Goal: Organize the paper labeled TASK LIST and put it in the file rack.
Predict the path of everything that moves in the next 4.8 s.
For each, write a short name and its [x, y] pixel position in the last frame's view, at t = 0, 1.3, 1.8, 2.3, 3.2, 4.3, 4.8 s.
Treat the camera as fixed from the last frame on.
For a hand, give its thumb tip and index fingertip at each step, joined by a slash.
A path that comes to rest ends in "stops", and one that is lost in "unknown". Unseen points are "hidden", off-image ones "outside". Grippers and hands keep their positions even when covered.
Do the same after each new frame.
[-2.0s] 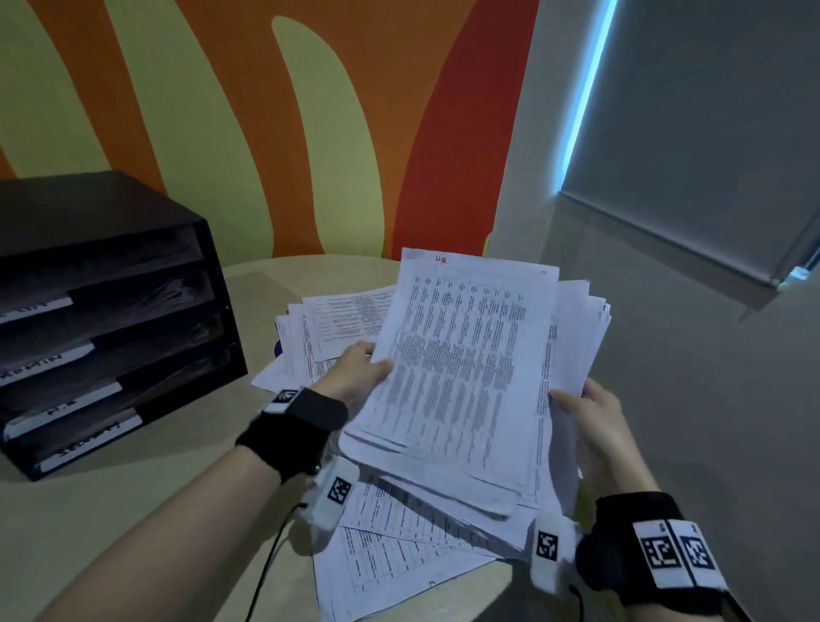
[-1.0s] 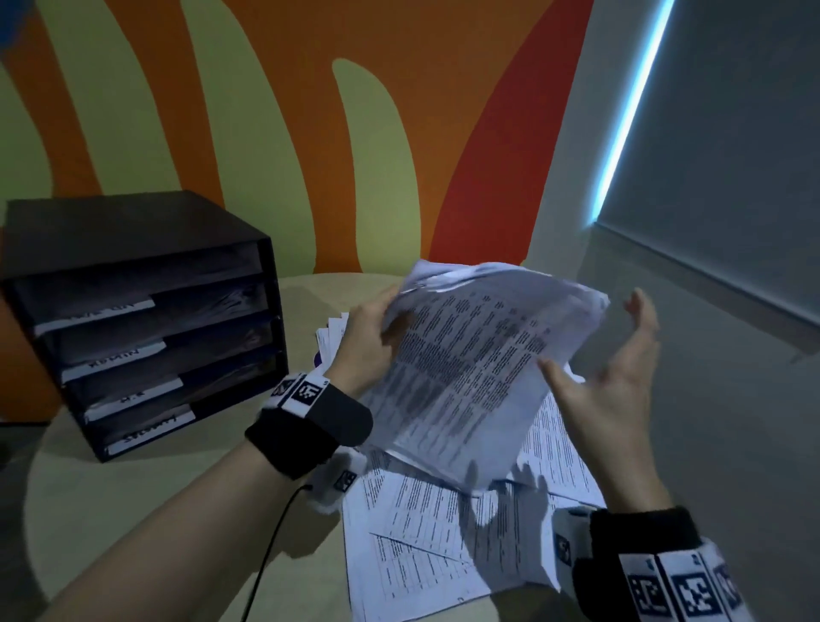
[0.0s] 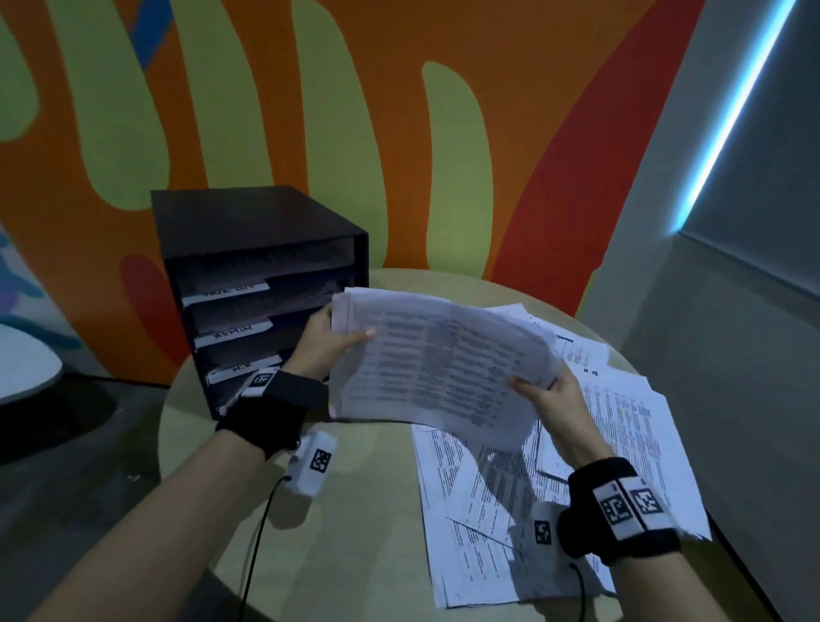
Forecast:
thick stack of printed papers: [438, 365] [416, 404] [348, 386] [327, 365] [296, 339] hidden hidden
left hand: [373, 333]/[370, 312] [251, 267]/[235, 240] [233, 265]/[232, 240] [230, 275]/[232, 244] [229, 281]/[232, 246] [441, 392]/[435, 348] [482, 418]/[483, 377]
right hand: [508, 377]/[518, 353] [478, 414]/[484, 412] [397, 412]/[397, 401] [365, 378]/[373, 373] [279, 351]/[287, 345] [591, 412]/[613, 419] [600, 452]/[667, 446]

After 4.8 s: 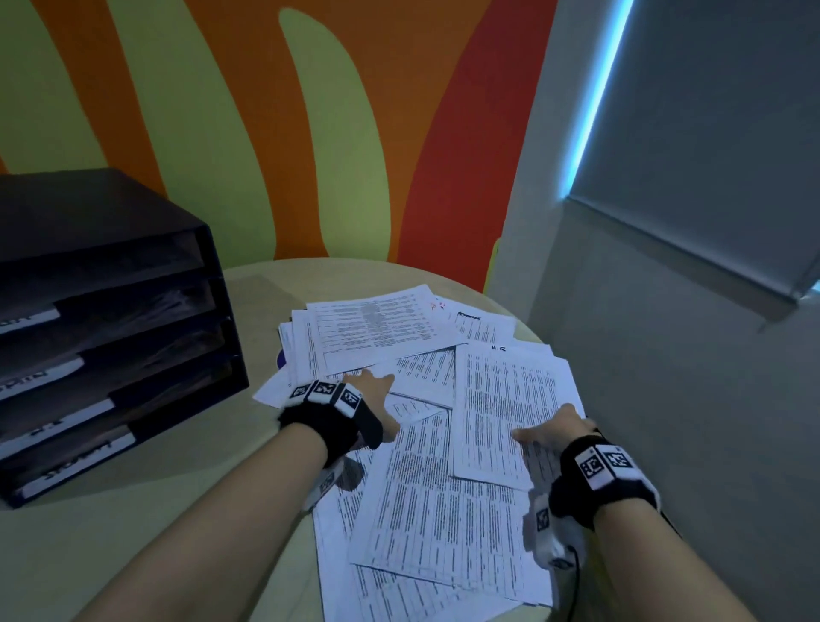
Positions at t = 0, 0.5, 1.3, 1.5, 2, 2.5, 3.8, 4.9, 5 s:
paper stack marked H.R in black: [510, 410] [510, 410] [503, 472] [519, 468] [535, 471] [552, 466] [455, 456] [562, 450] [565, 453]
printed sheets with small red mark: [378, 327] [378, 327] [378, 327] [352, 378] [400, 436] [401, 442] [440, 441] hidden hidden
printed sheets with black scribbled heading: [461, 346] [461, 346] [461, 346] [461, 346] [461, 346] [461, 346] [461, 346] [435, 382] [422, 366]
left hand: [387, 424]/[386, 376] [371, 416]/[363, 409] [383, 463]/[345, 411] [398, 452]/[360, 448] [385, 434]/[341, 375] [332, 408]/[332, 407] [391, 451]/[364, 423] [369, 399]/[373, 398] [358, 381]/[368, 369]
right hand: [511, 435]/[571, 415] [510, 464]/[561, 441] [576, 488]/[593, 490] [604, 462]/[612, 467] [597, 446]/[611, 445] [639, 453]/[628, 442] [517, 447]/[524, 454] [634, 478]/[627, 469] [638, 482]/[625, 468]

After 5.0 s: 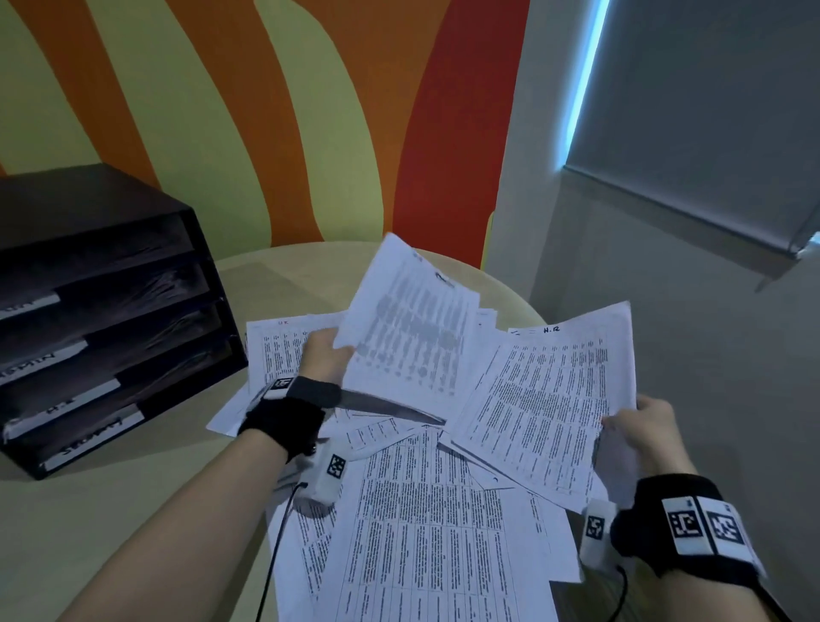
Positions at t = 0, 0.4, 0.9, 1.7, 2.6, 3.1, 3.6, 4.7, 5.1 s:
paper stack marked H.R in black: [545, 404] [544, 385] [511, 415] [549, 394] [533, 390] [471, 372] [457, 334] [547, 376] [550, 378]
printed sheets with black scribbled heading: [410, 333] [435, 313] [492, 401] [540, 385] [528, 382] hidden hidden hidden hidden
printed sheets with red heading: hidden hidden [408, 338] [399, 366] [367, 278] [458, 367] [453, 335] [547, 376] [550, 378]
printed sheets marked HR in red: hidden hidden hidden hidden hidden hidden hidden [411, 357] [392, 380]
left hand: [350, 351]/[358, 340] [370, 350]/[374, 339] [429, 385]/[407, 377] [335, 386]/[327, 377] [298, 317]/[301, 303] [403, 380]/[396, 358] [394, 298]/[374, 275] [336, 390]/[341, 384] [356, 389]/[335, 376]
right hand: [619, 429]/[607, 417] [586, 404]/[579, 390] [541, 432]/[541, 419] [594, 419]/[595, 403] [580, 415]/[581, 397] [533, 351]/[515, 352] [498, 332]/[531, 304] [584, 397]/[589, 396] [585, 400]/[590, 397]

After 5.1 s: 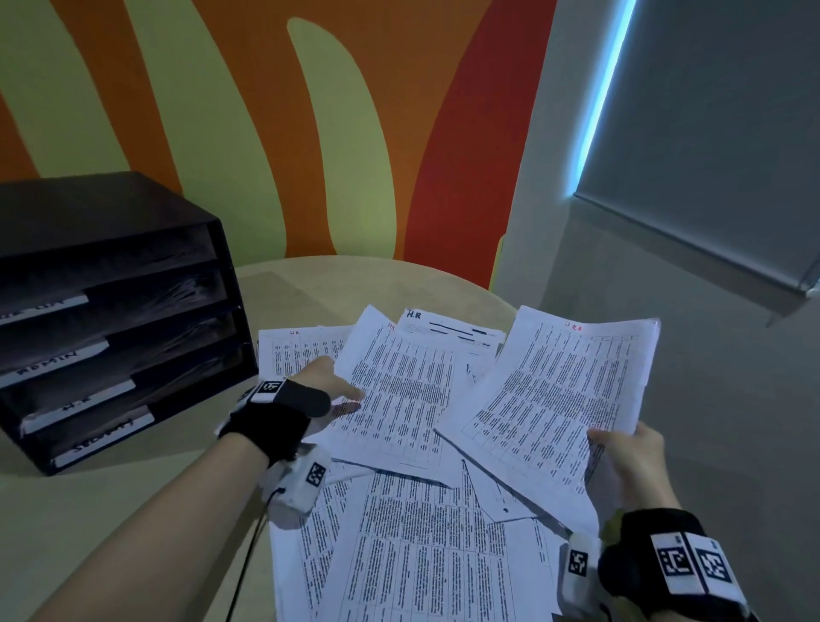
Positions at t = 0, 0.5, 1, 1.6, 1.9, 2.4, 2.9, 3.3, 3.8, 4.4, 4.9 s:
paper stack marked H.R in black: [557, 404] [537, 408] [512, 379] [487, 327] [503, 356] [616, 440] [579, 447] [541, 410] [504, 387] [458, 341] [435, 343]
printed sheets with red heading: [557, 404] [537, 408] hidden hidden hidden hidden hidden hidden hidden hidden hidden
printed sheets marked HR in red: [400, 398] [376, 306] [454, 368] [481, 330] [499, 356] [616, 440] [579, 447] [541, 410] hidden hidden hidden
printed sheet with black pen strokes: hidden hidden hidden hidden hidden [496, 410] [481, 381] [386, 268] [443, 364] [452, 342] [434, 343]
left hand: [364, 404]/[344, 390] [313, 320]/[317, 303] [388, 356]/[392, 352] [409, 316]/[389, 291] [428, 354]/[411, 331] [451, 393]/[428, 376] [448, 382]/[440, 382] [322, 274]/[329, 287] [374, 314]/[382, 314] [380, 308]/[380, 295] [381, 273]/[387, 248]
right hand: [593, 429]/[597, 426] [569, 426]/[575, 431] [554, 386]/[543, 380] [524, 352]/[532, 330] [539, 381]/[541, 365] [674, 468]/[674, 461] [629, 468]/[629, 453] [595, 415]/[598, 395] [534, 381]/[529, 371] [517, 348]/[514, 314] [500, 325]/[566, 222]

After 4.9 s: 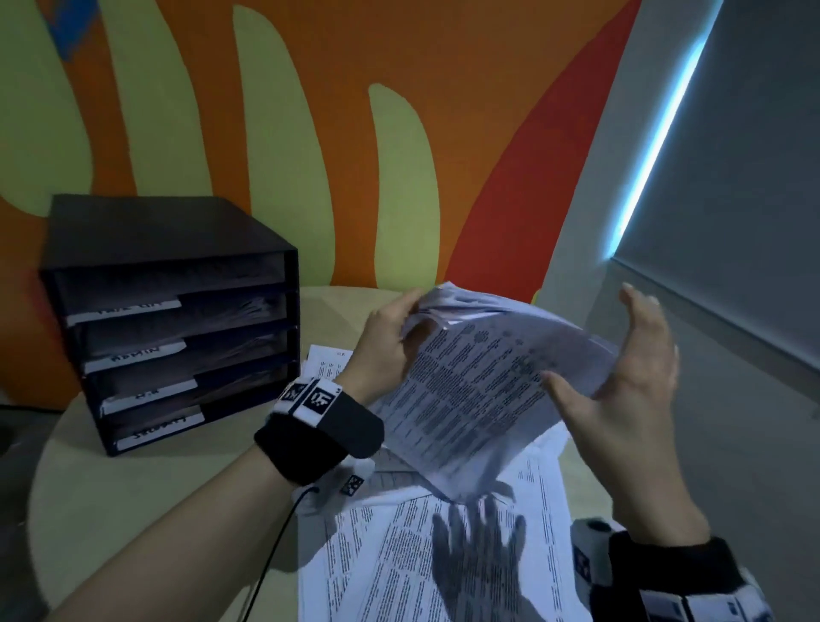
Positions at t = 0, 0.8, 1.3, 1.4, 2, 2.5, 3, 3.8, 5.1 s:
paper stack marked H.R in black: [480, 385] [373, 371] [373, 384] [375, 390] [254, 433] [253, 388] [218, 368] [218, 368] hidden
printed sheet with black pen strokes: [480, 385] [371, 371] [373, 384] [374, 390] [251, 434] [249, 388] [213, 367] hidden hidden
left hand: [439, 314]/[446, 293] [297, 335]/[290, 304] [241, 354]/[234, 321] [187, 311]/[181, 273] [87, 272]/[104, 255] [90, 278]/[104, 257] [88, 280]/[104, 257] [92, 285]/[107, 258] [346, 440]/[318, 419]
right hand: [546, 377]/[618, 293] [441, 372]/[449, 343] [418, 414]/[418, 408] [421, 416]/[421, 411] [317, 443]/[317, 431] [263, 427]/[271, 419] [221, 387]/[232, 380] [211, 351]/[211, 361] [438, 439]/[462, 451]

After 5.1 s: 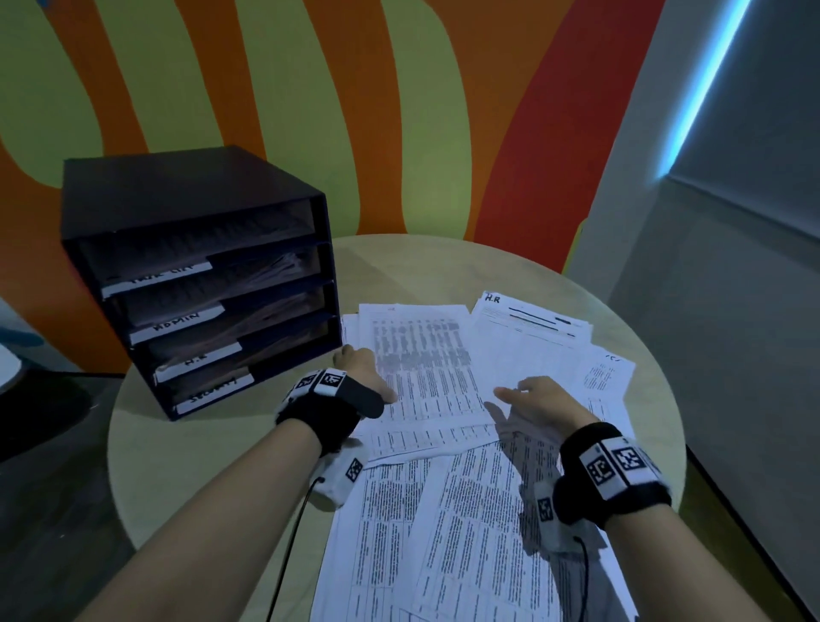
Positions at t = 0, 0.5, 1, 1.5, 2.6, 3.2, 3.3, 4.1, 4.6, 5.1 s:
printed table sheet with red initials: [420, 369] [473, 384] [554, 411] [539, 419] [578, 349] [562, 376] [593, 393] [659, 428] [645, 429] [651, 427]
printed table sheet with red initials: hidden [407, 382] [407, 382] [424, 380] [468, 306] [569, 386] [593, 405] [662, 439] [649, 439] [659, 438]
blank form headed H.R: [528, 349] [528, 349] [528, 349] [528, 349] [528, 349] [528, 349] [528, 349] [528, 349] [519, 369] [483, 336]
left hand: [397, 393]/[367, 374] [384, 394]/[356, 366] [396, 394]/[384, 378] [391, 387]/[359, 316] [394, 271]/[397, 272] [481, 318]/[482, 319] [475, 327]/[460, 320] [463, 389]/[443, 370] [469, 376]/[463, 362] [436, 346]/[440, 329]
right hand: [495, 388]/[519, 399] [544, 396]/[544, 388] [630, 444]/[616, 425] [610, 442]/[599, 426] [616, 395]/[607, 370] [604, 397]/[600, 374] [650, 416]/[641, 395] [726, 457]/[722, 448] [721, 459]/[709, 447] [720, 452]/[707, 434]

